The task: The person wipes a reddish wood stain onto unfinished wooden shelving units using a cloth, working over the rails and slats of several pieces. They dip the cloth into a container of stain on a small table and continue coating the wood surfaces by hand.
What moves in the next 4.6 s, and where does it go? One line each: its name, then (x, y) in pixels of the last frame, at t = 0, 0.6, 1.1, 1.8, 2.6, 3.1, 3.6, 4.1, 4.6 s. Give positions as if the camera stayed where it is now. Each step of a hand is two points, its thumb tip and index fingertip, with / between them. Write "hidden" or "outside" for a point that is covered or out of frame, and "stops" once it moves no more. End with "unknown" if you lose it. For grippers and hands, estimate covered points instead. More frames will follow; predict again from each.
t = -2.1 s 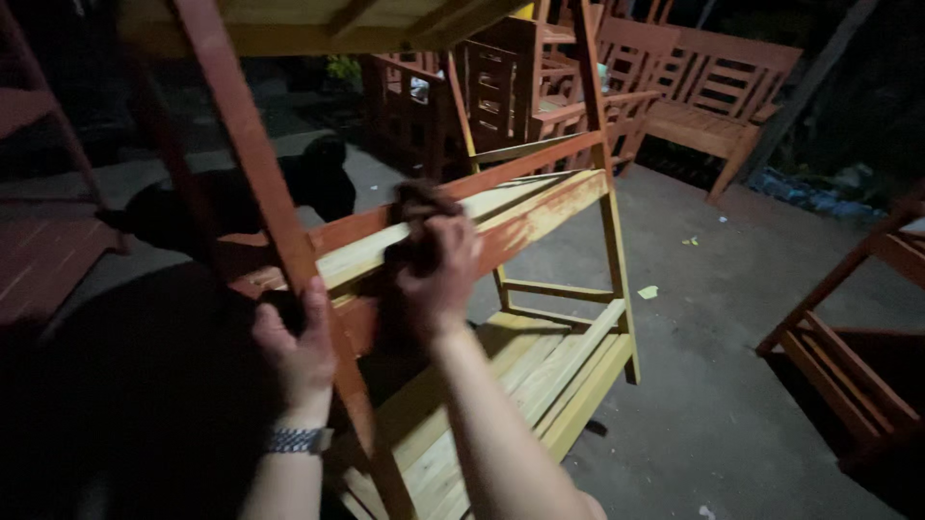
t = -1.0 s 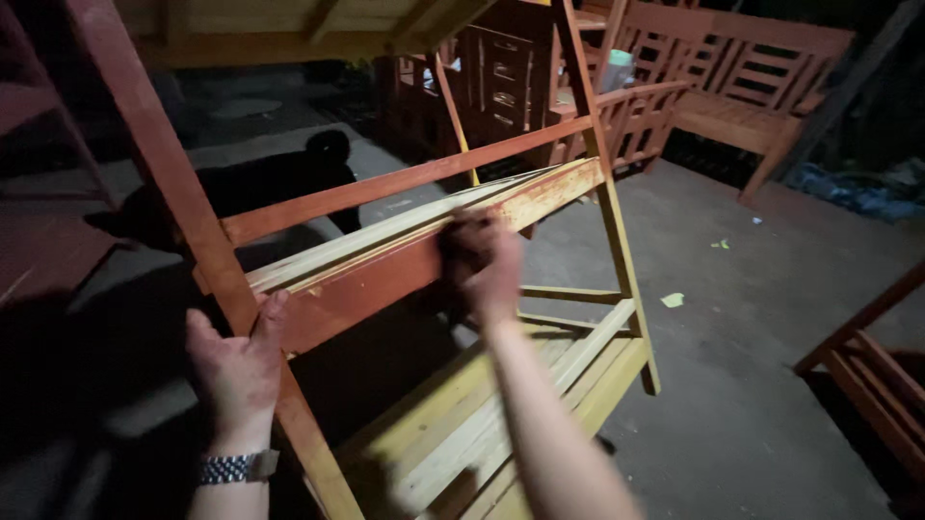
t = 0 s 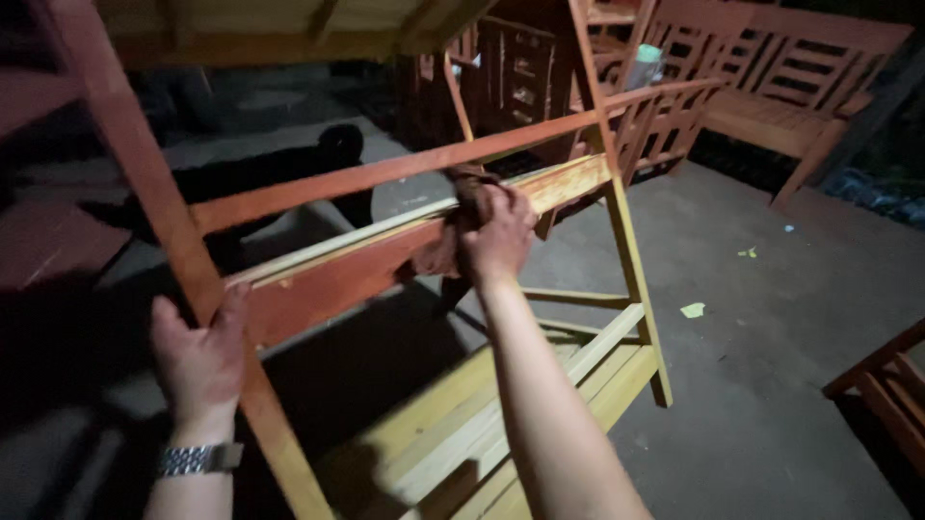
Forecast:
brown stain-soaked cloth: (455, 231) (503, 183) (508, 196) (308, 311) (311, 346) (302, 341) (353, 469) (316, 386) (361, 463)
partly stained three-tier wooden shelf: (405, 238) (399, 235) (396, 235) (418, 233) (420, 244) (417, 253) (419, 262) (425, 248) (425, 250)
left hand: (242, 288)/(217, 292) (219, 289)/(186, 298) (225, 283)/(183, 286) (178, 285)/(198, 267) (213, 259)/(255, 265) (243, 268)/(261, 260) (259, 269)/(278, 274) (256, 273)/(273, 251) (261, 276)/(268, 259)
right hand: (468, 223)/(487, 189) (493, 205)/(510, 171) (468, 215)/(487, 187) (288, 364)/(255, 339) (292, 396)/(261, 352) (294, 347)/(266, 301) (350, 466)/(359, 438) (330, 386)/(337, 337) (335, 449)/(363, 392)

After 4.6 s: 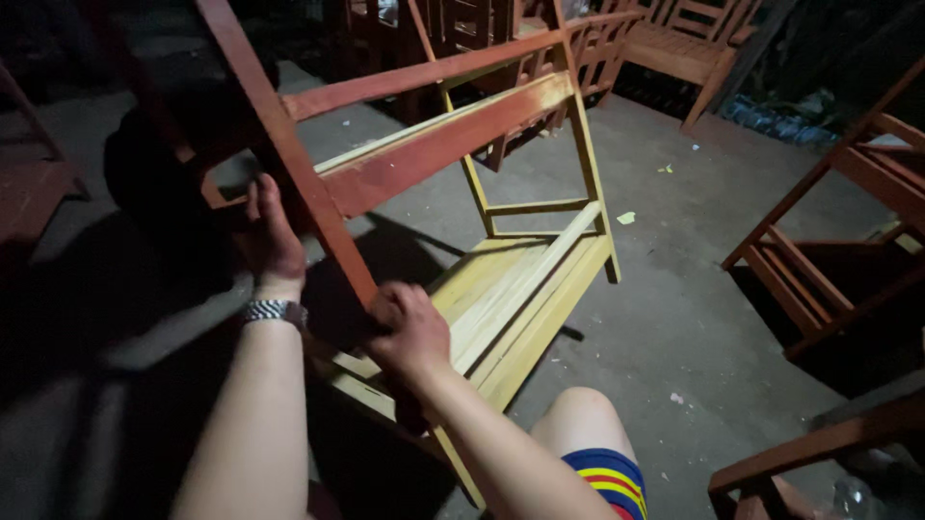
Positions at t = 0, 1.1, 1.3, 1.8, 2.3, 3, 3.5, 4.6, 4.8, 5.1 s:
brown stain-soaked cloth: (393, 344) (399, 174) (381, 122) (370, 133) (335, 131) (324, 157) (363, 70) (434, 80) (448, 74) (541, 107)
partly stained three-tier wooden shelf: (419, 152) (404, 149) (420, 141) (426, 121) (422, 108) (410, 126) (434, 119) (478, 28) outside (502, 1)
left hand: (266, 184)/(258, 176) (346, 208)/(343, 220) (364, 208)/(368, 219) (256, 39)/(248, 65) outside outside (306, 71)/(299, 91) outside outside outside
right hand: (366, 337)/(383, 285) (403, 104)/(420, 69) (350, 48)/outside (331, 82)/(334, 27) (294, 94)/(300, 30) (286, 122)/(292, 70) (362, 3)/outside (414, 2)/outside outside (483, 38)/(494, 38)

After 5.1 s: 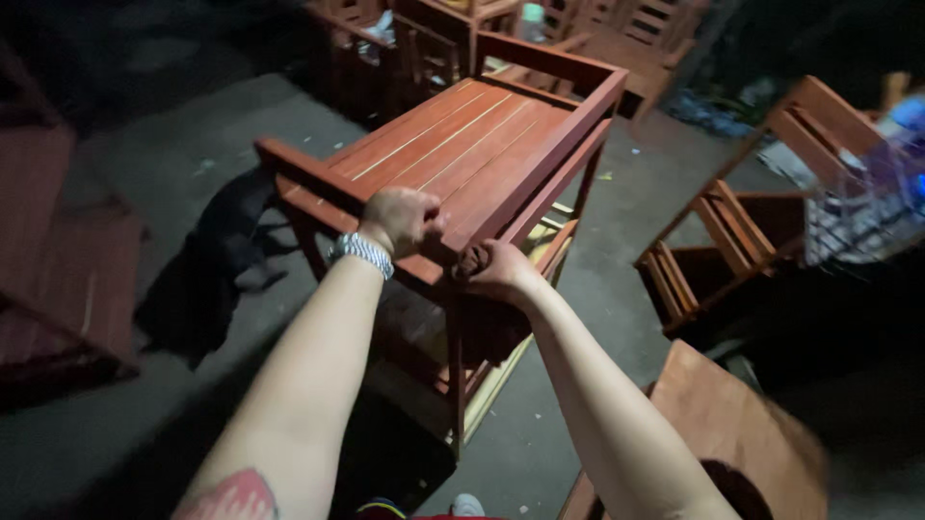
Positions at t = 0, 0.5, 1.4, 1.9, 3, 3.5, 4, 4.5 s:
brown stain-soaked cloth: (488, 311) (537, 369) (506, 434) (532, 330) (441, 311) (476, 329) (409, 281) (641, 461)
partly stained three-tier wooden shelf: (470, 246) (462, 238) (458, 235) (436, 221) (458, 231) (463, 238) (471, 233) (477, 240)
left hand: (447, 214)/(432, 225) (525, 260)/(500, 254) (490, 244)/(509, 235) (364, 187)/(376, 190) (352, 235)/(368, 208) (346, 235)/(354, 223) (348, 228)/(367, 214) (361, 247)/(370, 231)
right hand: (462, 280)/(467, 268) (531, 329)/(542, 317) (567, 439)/(556, 413) (550, 312)/(593, 305) (480, 288)/(499, 288) (503, 315)/(537, 306) (430, 303)/(440, 246) (627, 447)/(677, 479)

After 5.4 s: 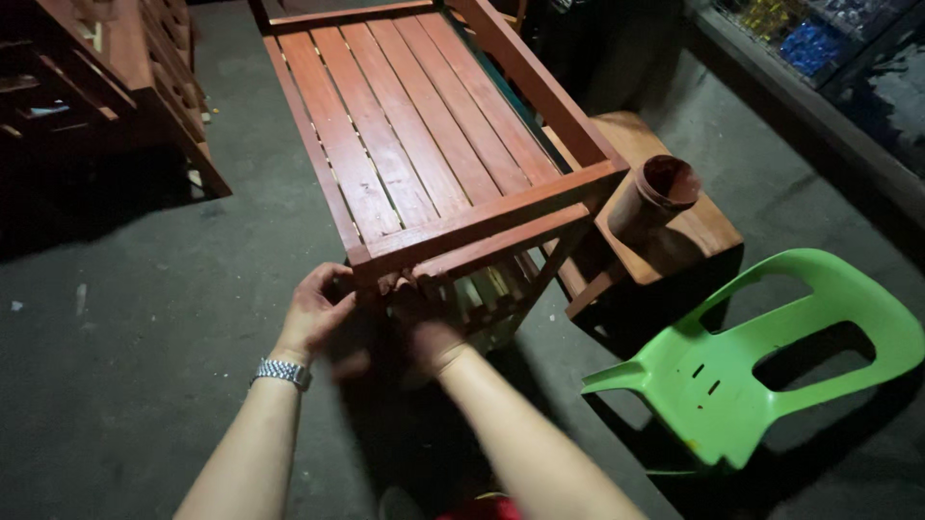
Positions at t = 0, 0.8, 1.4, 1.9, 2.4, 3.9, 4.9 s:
brown stain-soaked cloth: (379, 329) (552, 257) (537, 269) (538, 255) (540, 237) (479, 243) (527, 244)
partly stained three-tier wooden shelf: (434, 188) (445, 169) (445, 169) (445, 169) (445, 169) (435, 173) (437, 178)
left hand: (359, 294)/(351, 276) (355, 325)/(343, 312) (468, 315)/(487, 307) (495, 292)/(512, 291) (435, 268)/(444, 291) (349, 278)/(343, 264) (439, 302)/(435, 285)
right hand: (399, 319)/(393, 291) (567, 247)/(580, 246) (580, 237)/(573, 214) (593, 220)/(589, 197) (598, 213)/(571, 199) (545, 224)/(502, 197) (602, 188)/(574, 170)

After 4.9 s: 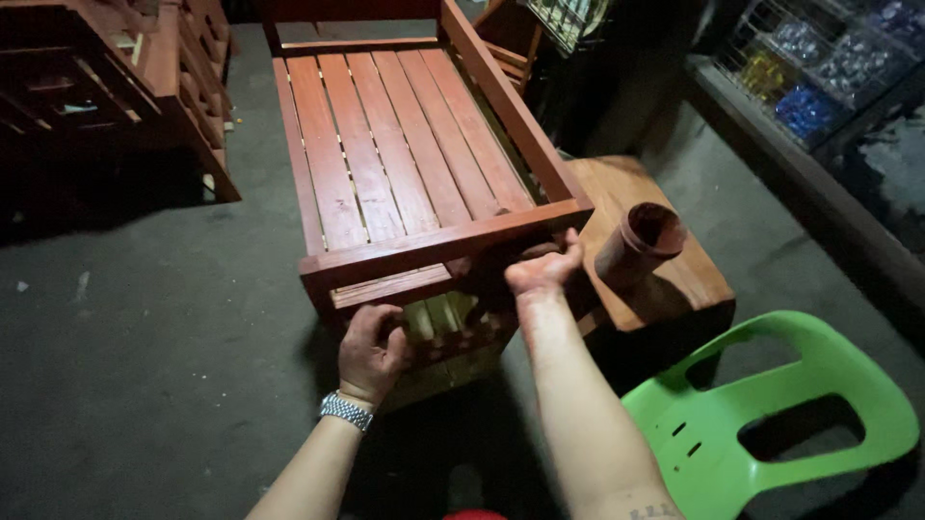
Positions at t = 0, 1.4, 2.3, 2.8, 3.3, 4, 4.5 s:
brown stain-soaked cloth: (499, 277) (605, 328) (681, 287) (678, 246) (631, 262) (597, 296) (599, 295)
left hand: (398, 328)/(396, 311) (552, 312)/(547, 284) (681, 265)/(679, 251) (655, 212)/(650, 201) (614, 251)/(609, 246) (599, 256)/(598, 246) (604, 259)/(599, 246)
right hand: (574, 228)/(548, 209) (662, 277)/(592, 286) (686, 290)/(688, 273) (727, 246)/(727, 224) (646, 260)/(645, 250) (614, 305)/(603, 300) (591, 307)/(580, 301)

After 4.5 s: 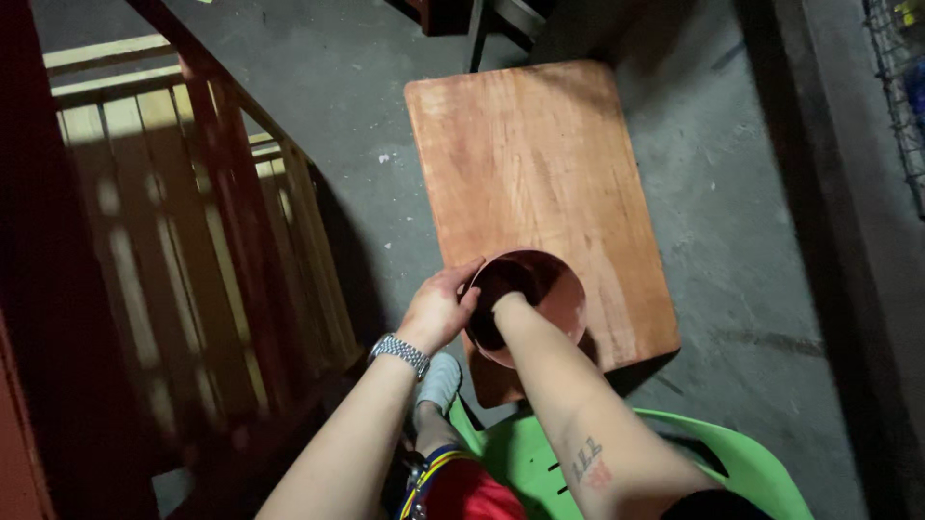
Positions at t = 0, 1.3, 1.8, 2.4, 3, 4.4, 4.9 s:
brown stain-soaked cloth: (502, 289) (520, 291) (529, 287) (521, 302) (522, 296) (507, 295) (509, 295)
left hand: (477, 291)/(480, 258) (490, 259)/(502, 259) (513, 278)/(509, 276) (517, 261)/(516, 264) (526, 252)/(518, 264) (498, 266)/(515, 262) (501, 270)/(517, 269)
right hand: (481, 310)/(474, 292) (534, 309)/(551, 275) (530, 251)/(506, 265) (531, 256)/(517, 267) (530, 257)/(532, 267) (513, 281)/(525, 284) (510, 293)/(521, 294)

